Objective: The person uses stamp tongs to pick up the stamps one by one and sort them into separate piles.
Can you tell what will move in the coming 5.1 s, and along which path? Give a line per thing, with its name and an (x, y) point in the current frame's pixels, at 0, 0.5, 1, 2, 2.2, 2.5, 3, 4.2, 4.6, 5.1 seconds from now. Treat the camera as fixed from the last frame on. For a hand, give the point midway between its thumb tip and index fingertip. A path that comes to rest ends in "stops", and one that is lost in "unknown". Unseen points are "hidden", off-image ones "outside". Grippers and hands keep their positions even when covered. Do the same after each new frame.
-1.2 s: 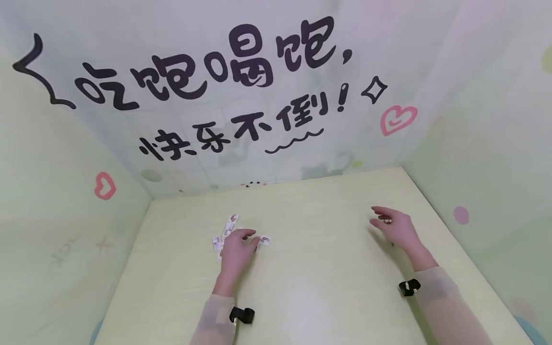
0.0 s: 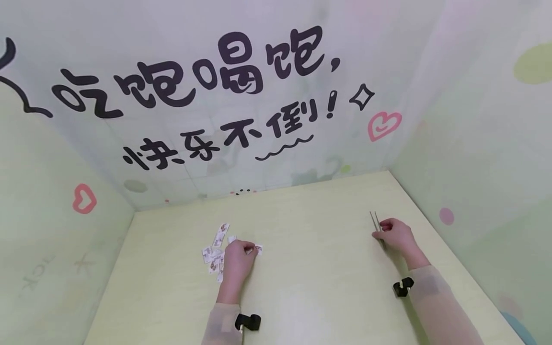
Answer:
metal stamp tongs: (378, 228) (371, 223) (370, 223) (314, 228) (298, 234) (285, 241) (276, 244) (270, 249) stops
right hand: (368, 229) (368, 230) (368, 230) (312, 234) (296, 238) (284, 243) (274, 246) (267, 251) stops

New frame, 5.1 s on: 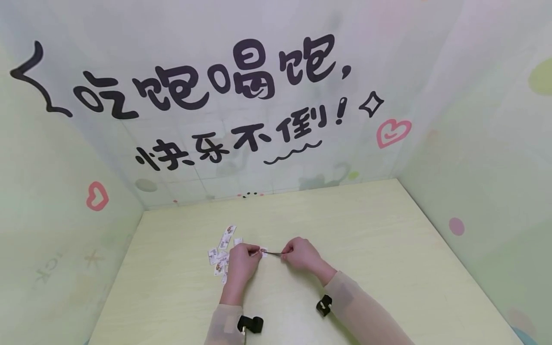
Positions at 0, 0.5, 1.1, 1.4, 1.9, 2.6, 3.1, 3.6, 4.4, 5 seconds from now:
metal stamp tongs: (275, 253) (283, 248) (298, 250) stops
small white stamp with reddish picture: (263, 252) (270, 245) (288, 247) stops
left hand: (253, 250) (255, 248) (277, 248) stops
right hand: (273, 257) (281, 252) (296, 255) (296, 257) (298, 250) (301, 247) (300, 254) (299, 252) stops

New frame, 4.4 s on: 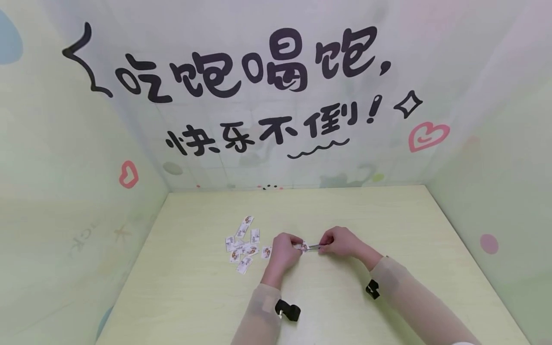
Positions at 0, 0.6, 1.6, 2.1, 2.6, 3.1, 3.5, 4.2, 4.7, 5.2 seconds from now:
metal stamp tongs: (316, 247) (316, 247) (316, 249) (316, 247) (317, 246) (316, 246) (318, 245) (332, 242) (349, 237) (368, 227)
small white stamp with reddish picture: (304, 247) (304, 247) (304, 246) (303, 244) (304, 244) (304, 243) (305, 241) (319, 238) (337, 231) (356, 221)
left hand: (293, 247) (293, 247) (285, 243) (265, 247) (259, 250) stops
right hand: (311, 248) (313, 249) (313, 250) (314, 249) (314, 248) (314, 248) (315, 247) (328, 245) (345, 240) (363, 232)

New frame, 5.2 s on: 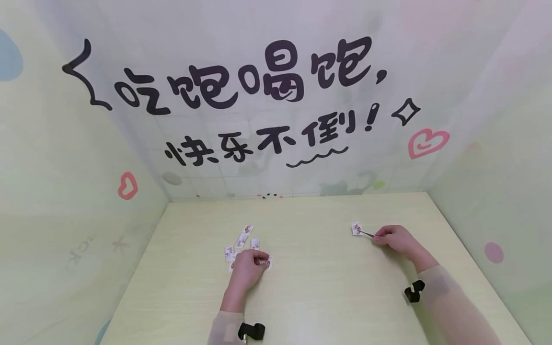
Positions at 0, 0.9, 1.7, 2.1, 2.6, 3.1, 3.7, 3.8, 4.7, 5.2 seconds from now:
metal stamp tongs: (368, 235) (381, 226) (383, 226) (384, 228) (385, 229) (387, 231) (370, 229) (356, 231) (289, 259) (284, 257)
small white stamp with reddish picture: (356, 229) (368, 220) stops
right hand: (364, 239) (377, 231) (378, 232) (381, 233) (381, 235) (383, 238) (366, 235) (352, 237) (286, 262) (279, 260)

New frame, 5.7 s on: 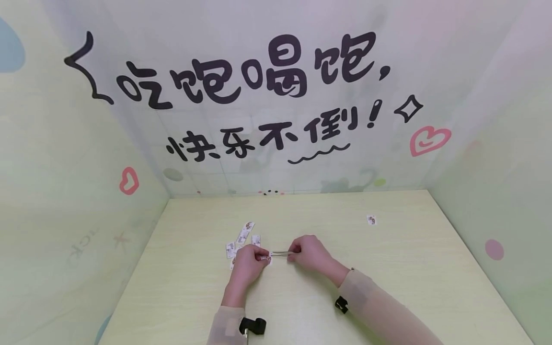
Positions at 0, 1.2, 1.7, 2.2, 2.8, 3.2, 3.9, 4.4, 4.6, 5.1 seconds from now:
metal stamp tongs: (282, 253) (280, 258) (288, 256) (307, 260) stops
small white stamp with reddish picture: (268, 258) (268, 258) (276, 256) (295, 263) (296, 263) (296, 263) (296, 263) (295, 262) stops
left hand: (261, 257) (261, 256) (264, 254) (285, 263) (285, 263) (285, 263) (285, 264) (264, 254) (254, 253) (249, 255)
right hand: (280, 257) (277, 263) (286, 258) (306, 260) (305, 265) stops

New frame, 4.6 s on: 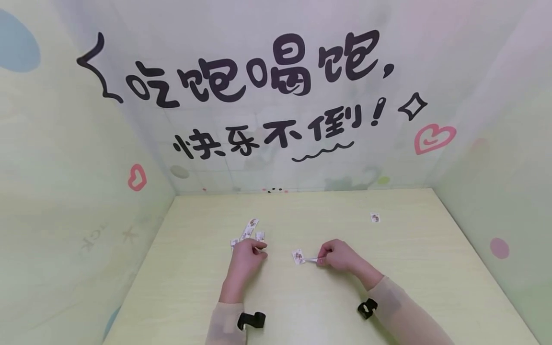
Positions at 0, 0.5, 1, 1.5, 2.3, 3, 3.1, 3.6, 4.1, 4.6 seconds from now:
metal stamp tongs: (312, 260) (313, 258) (319, 255) (337, 248) (370, 240) (382, 235) (383, 235) (392, 229) stops
small white stamp with reddish picture: (298, 257) (299, 255) (305, 251) (324, 243) (358, 232) (371, 227) (372, 227) (382, 221) stops
right hand: (310, 262) (311, 261) (317, 257) (333, 252) (365, 245) (377, 241) (379, 240) (389, 234) stops

